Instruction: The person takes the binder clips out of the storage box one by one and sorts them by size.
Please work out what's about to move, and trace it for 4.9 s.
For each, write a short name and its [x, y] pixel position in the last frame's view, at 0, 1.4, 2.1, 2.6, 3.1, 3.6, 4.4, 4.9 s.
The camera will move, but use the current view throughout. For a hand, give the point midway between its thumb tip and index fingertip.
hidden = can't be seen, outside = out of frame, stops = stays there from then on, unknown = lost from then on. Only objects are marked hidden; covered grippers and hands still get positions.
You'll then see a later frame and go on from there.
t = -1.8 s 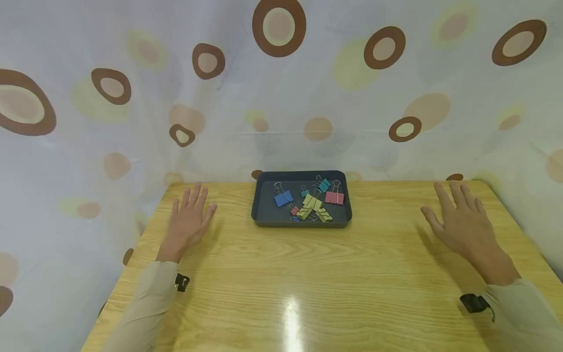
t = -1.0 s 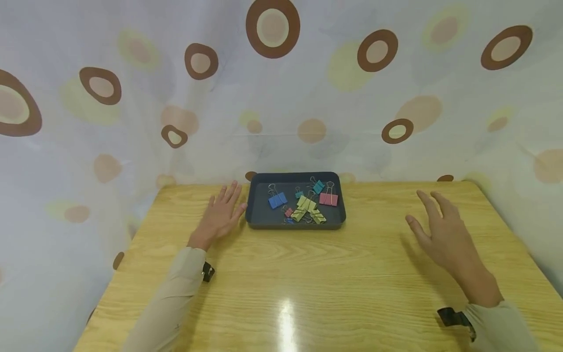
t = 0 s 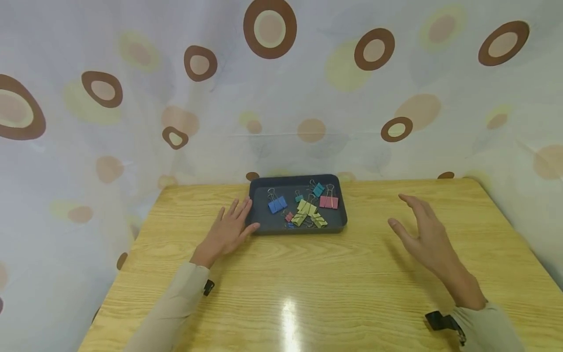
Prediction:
large pink binder clip: [329, 201] [329, 201] [329, 201] [316, 221] [319, 222] [339, 210] [368, 206] [368, 209]
right hand: [396, 207] [341, 217] [333, 220] [326, 226] [327, 224] [345, 211] [372, 204] [373, 206]

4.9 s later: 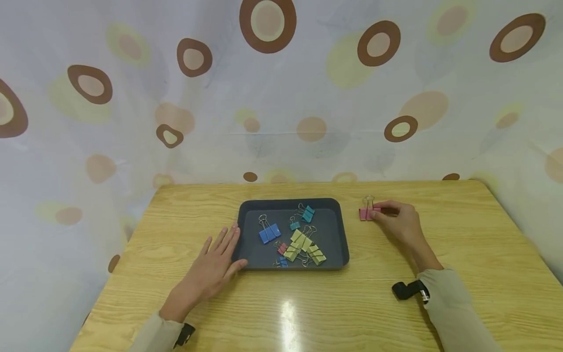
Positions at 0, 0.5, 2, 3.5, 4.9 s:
large yellow binder clip: [301, 240] [301, 240] [301, 240] [301, 241] [307, 228]
right hand: [375, 208] [376, 209] [354, 207] [308, 240] [316, 223]

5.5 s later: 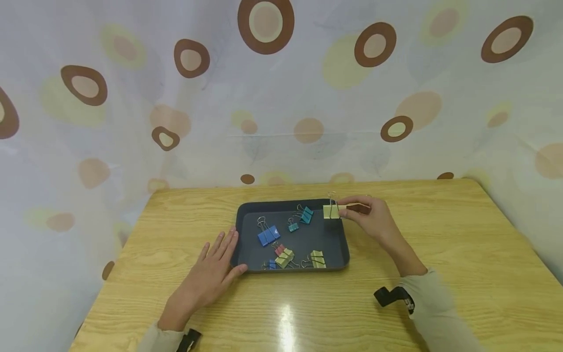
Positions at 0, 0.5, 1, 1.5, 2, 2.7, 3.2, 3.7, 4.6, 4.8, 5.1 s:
large yellow binder clip: [333, 211] [374, 197] [395, 203] [401, 211] stops
right hand: [343, 206] [384, 194] [404, 200] [410, 205] [409, 206] [417, 197] [398, 194] [364, 200] [318, 214] [314, 213] [311, 213]

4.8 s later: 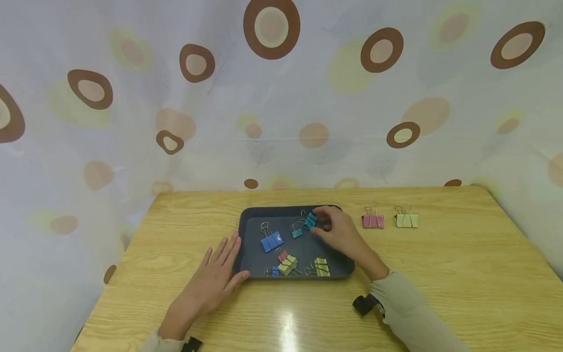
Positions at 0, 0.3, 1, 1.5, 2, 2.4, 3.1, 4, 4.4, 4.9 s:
medium teal binder clip: [311, 221] [311, 222] [310, 224] [313, 221] [340, 226] [355, 236] [379, 244] stops
right hand: [318, 219] [315, 219] [312, 222] [315, 220] [339, 224] [361, 233] [382, 239] [384, 241] [389, 227] [356, 235]

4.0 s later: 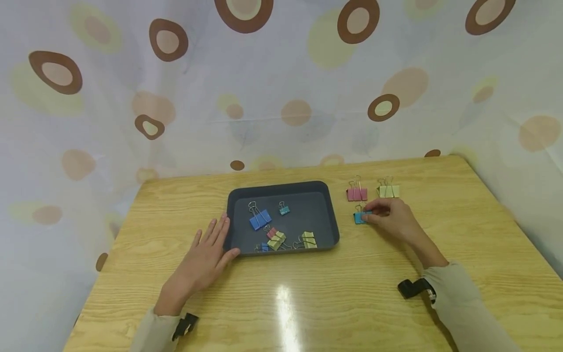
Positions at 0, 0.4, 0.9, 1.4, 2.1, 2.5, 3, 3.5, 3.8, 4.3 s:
medium yellow binder clip: [309, 240] [309, 240] [309, 240] [309, 240] [308, 238] [309, 239] [307, 234] [323, 224] [343, 214] [370, 204]
right hand: [367, 212] [372, 199] [340, 207] [316, 218] [308, 237] [308, 241] [313, 231] [329, 222] [348, 211] [376, 200]

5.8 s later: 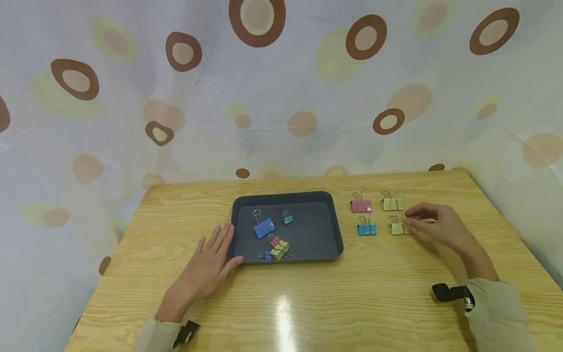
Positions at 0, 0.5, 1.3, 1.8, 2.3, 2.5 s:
right hand: [406, 216] [398, 209] [342, 219] [305, 222] [278, 219] [272, 221]

